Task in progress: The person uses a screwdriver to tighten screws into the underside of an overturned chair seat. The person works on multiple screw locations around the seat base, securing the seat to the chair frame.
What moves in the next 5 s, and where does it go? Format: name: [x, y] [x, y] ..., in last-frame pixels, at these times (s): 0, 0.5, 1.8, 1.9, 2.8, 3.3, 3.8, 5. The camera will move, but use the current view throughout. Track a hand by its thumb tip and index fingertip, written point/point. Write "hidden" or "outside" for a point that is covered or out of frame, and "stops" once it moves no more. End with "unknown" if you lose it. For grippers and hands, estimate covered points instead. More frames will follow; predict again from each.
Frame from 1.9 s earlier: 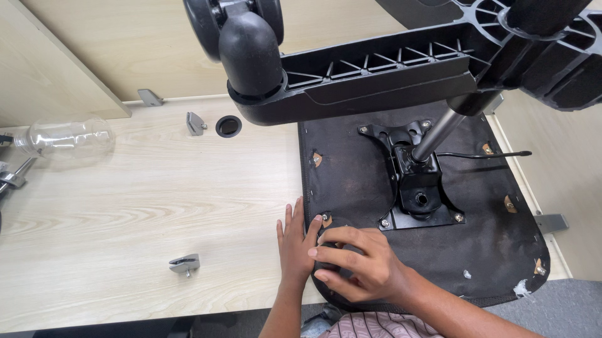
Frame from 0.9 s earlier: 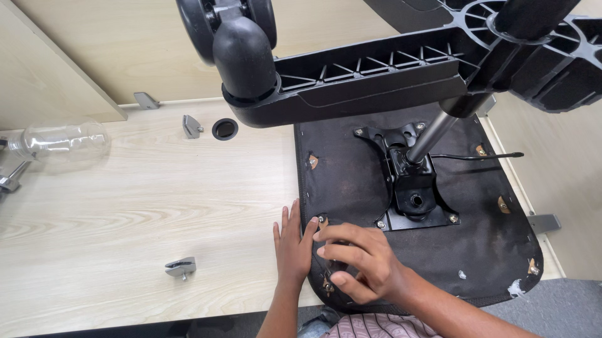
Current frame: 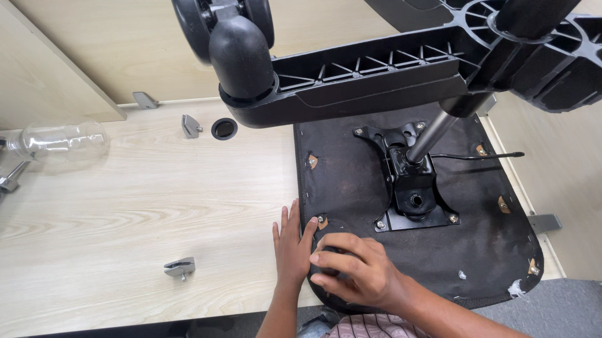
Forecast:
black-handled screwdriver: [329, 267] [326, 278] [332, 272] [334, 270] stops
left hand: [315, 221]/[297, 201] [315, 221]/[298, 201] [317, 226]/[317, 209] [313, 223]/[297, 205] [313, 225]/[306, 209] [315, 220]/[298, 202] [314, 223]/[298, 205] [318, 227]/[319, 211]
right hand: [313, 277]/[317, 255] [331, 296]/[318, 279] [334, 288]/[327, 271] [320, 290]/[324, 271] [320, 283]/[313, 263] [318, 286]/[317, 263] [320, 288]/[318, 263] [337, 286]/[322, 269]

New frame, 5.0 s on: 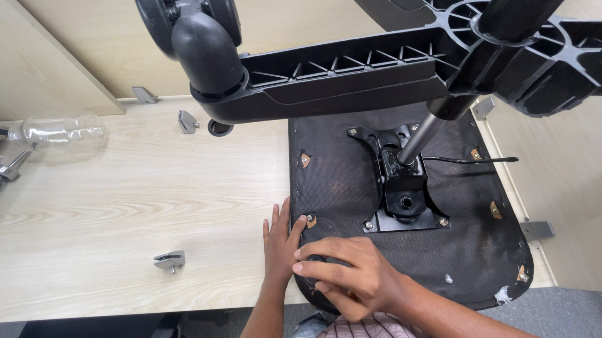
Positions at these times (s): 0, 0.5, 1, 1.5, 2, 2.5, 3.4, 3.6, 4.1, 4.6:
left hand: [308, 225]/[309, 209] [309, 227]/[306, 213] [314, 231]/[307, 212] [311, 227]/[313, 206] [303, 221]/[292, 203] [303, 220]/[291, 203] [309, 227]/[308, 211] [303, 221]/[289, 204] [302, 220]/[294, 204] [302, 219]/[289, 201]
right hand: [316, 285]/[301, 267] [320, 279]/[299, 260] [319, 283]/[299, 268] [323, 278]/[306, 264] [314, 279]/[302, 265] [315, 284]/[297, 271] [334, 276]/[306, 258] [307, 286]/[299, 271] [307, 291]/[297, 266] [310, 298]/[303, 263]

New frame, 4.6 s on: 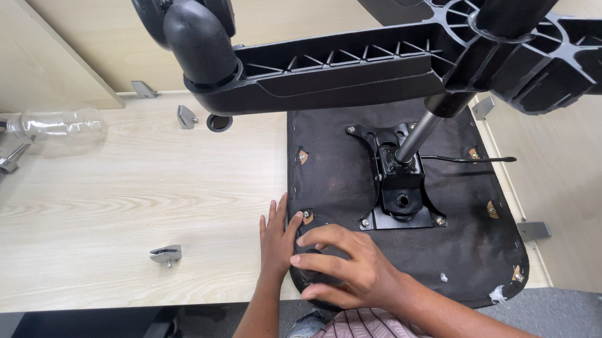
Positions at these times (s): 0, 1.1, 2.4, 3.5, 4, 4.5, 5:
black-handled screwdriver: [312, 257] [309, 258] [314, 260] [346, 244] [337, 212] [336, 218] [401, 219]
left hand: [299, 216]/[286, 198] [302, 221]/[301, 210] [305, 221]/[304, 209] [300, 214]/[286, 197] stops
right hand: [305, 293]/[298, 257] [309, 276]/[288, 262] [320, 275]/[302, 255] [335, 225]/[349, 229] [340, 223]/[365, 213] [342, 244]/[328, 220] [405, 246]/[389, 207]

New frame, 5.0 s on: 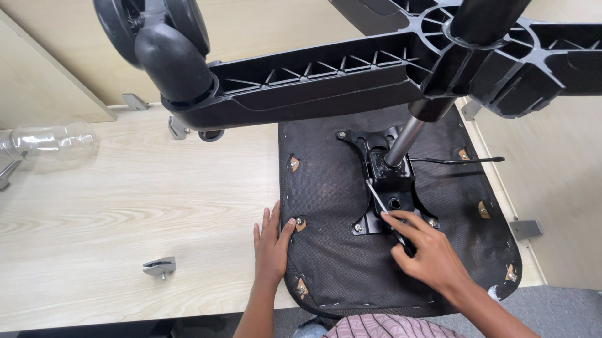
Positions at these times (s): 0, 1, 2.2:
black-handled screwdriver: [391, 222] [437, 185] [432, 179]
left hand: [292, 219]/[279, 203] [353, 211]/[343, 188] [372, 204]/[349, 175]
right hand: [397, 248]/[380, 210] [435, 202]/[432, 179] [424, 194]/[434, 171]

